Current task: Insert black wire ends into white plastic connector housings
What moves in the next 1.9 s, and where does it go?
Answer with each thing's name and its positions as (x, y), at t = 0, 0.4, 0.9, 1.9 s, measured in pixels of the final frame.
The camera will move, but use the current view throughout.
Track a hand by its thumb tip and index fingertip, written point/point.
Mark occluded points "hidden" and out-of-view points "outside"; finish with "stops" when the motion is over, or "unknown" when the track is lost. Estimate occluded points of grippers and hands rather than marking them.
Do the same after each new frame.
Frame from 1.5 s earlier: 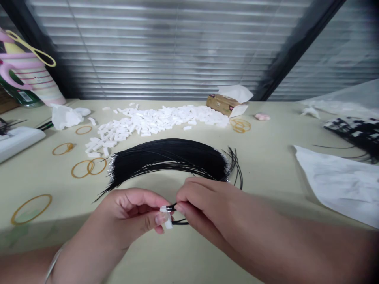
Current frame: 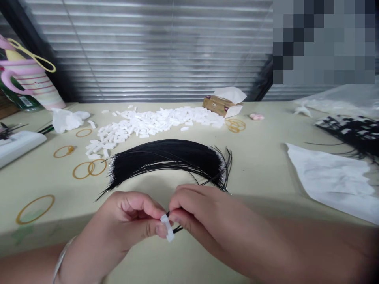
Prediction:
white plastic connector housing: (167, 227) (166, 219) (165, 217) (163, 211)
small bunch of black wires: (169, 214) (189, 205) (189, 204) (181, 200)
left hand: (171, 227)/(166, 228) (168, 215)/(168, 218) (169, 211)/(167, 218) (168, 207)/(165, 211)
right hand: (178, 210)/(186, 228) (185, 208)/(193, 226) (184, 207)/(192, 219) (197, 191)/(191, 209)

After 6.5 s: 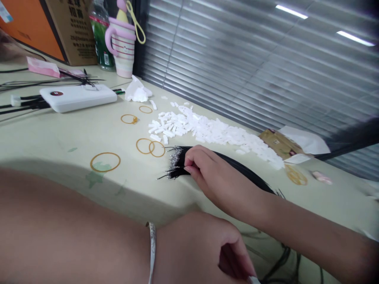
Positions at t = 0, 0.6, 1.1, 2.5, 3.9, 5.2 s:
small bunch of black wires: hidden (302, 265) (293, 263) (291, 261) (288, 267) (288, 273)
right hand: (191, 167)/(189, 174) (193, 162)/(190, 173) (183, 175)/(182, 181) (187, 168)/(183, 172) (181, 180)/(183, 188) (182, 178)/(180, 185)

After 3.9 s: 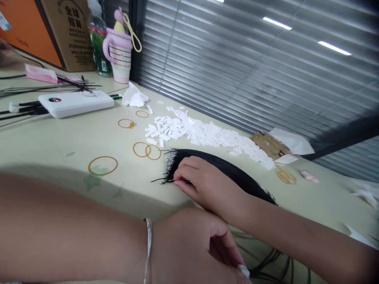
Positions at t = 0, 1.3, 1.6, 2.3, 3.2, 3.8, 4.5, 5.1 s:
white plastic connector housing: (244, 271) (245, 277) (245, 279) (242, 231) (236, 230) (234, 229) (234, 226) (230, 222)
small bunch of black wires: (271, 257) (272, 263) (273, 266) (299, 241) (261, 227) (259, 226) (257, 222) (250, 219)
few loose black wires: hidden hidden hidden hidden (286, 257) (282, 260) (270, 247) (277, 239)
left hand: outside/(237, 270) outside/(240, 278) outside/(240, 280) (259, 231)/(240, 228) (248, 228)/(229, 227) (243, 227)/(231, 226) (246, 225)/(229, 222) (242, 221)/(228, 221)
right hand: (177, 181)/(179, 189) (178, 180)/(176, 186) (185, 175)/(179, 183) unknown

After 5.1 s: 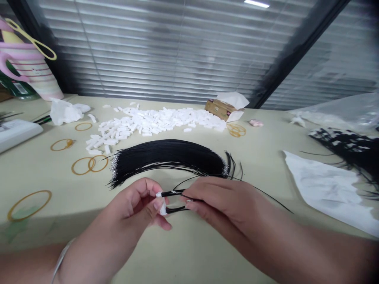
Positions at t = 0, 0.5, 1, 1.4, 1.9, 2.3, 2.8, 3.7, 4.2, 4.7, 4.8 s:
small bunch of black wires: (179, 192) (189, 191) (186, 192) (186, 193) (184, 195) (180, 193) (180, 193) (182, 193) (179, 193) stops
few loose black wires: (195, 200) (209, 204) (209, 206) (205, 206) (205, 211) (205, 207) (196, 207) (197, 204) (176, 211) (175, 212) (173, 213)
right hand: (190, 203)/(185, 215) (209, 210)/(214, 224) (202, 207)/(219, 224) (198, 207)/(219, 222) (193, 212)/(215, 226) (191, 207)/(194, 223) (190, 204)/(197, 221) (195, 201)/(195, 218) (191, 207)/(183, 223) (190, 209)/(184, 229) (193, 209)/(183, 227)

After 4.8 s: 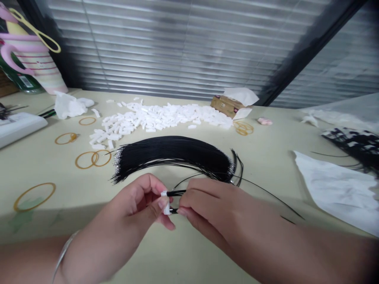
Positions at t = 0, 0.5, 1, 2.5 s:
small bunch of black wires: (182, 192) (179, 187) (186, 186) (190, 187)
few loose black wires: (176, 211) (184, 207) (184, 204) (189, 203)
right hand: (197, 208)/(186, 225) (189, 208)/(186, 218) (197, 206)/(189, 217) (206, 199)/(206, 219)

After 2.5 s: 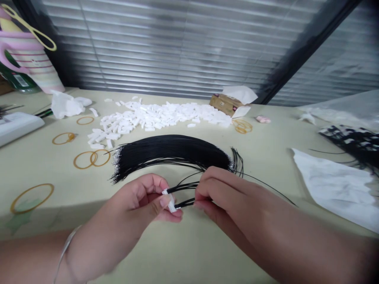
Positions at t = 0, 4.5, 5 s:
left hand: (174, 196)/(167, 201) (161, 204)/(165, 185) unknown
right hand: (206, 198)/(206, 218) (174, 119)/(173, 113) (118, 126)/(122, 124)

